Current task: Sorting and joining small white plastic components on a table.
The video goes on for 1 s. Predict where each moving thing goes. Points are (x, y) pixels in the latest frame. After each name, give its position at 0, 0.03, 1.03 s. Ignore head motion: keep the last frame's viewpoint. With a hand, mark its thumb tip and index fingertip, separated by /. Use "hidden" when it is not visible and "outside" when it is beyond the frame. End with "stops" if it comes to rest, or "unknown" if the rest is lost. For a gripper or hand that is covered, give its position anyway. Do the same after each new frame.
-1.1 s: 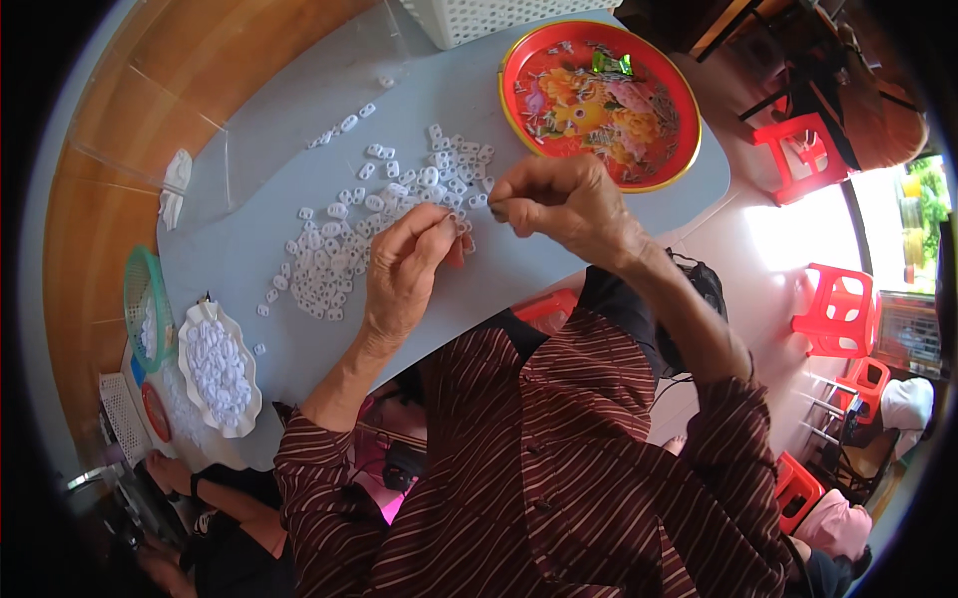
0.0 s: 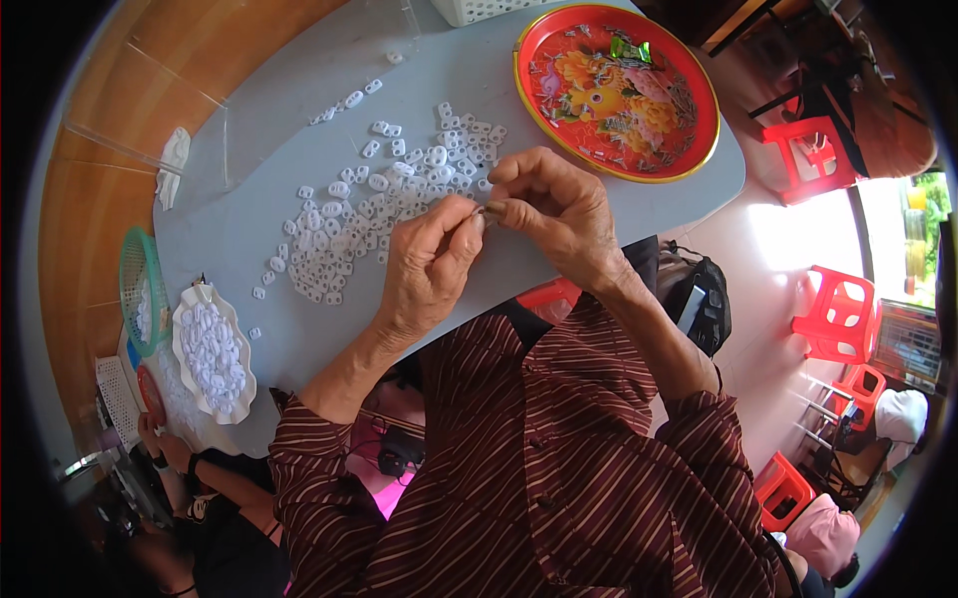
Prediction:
right hand: (496, 208)/(496, 181) (496, 208)/(496, 181) (500, 206)/(501, 211)

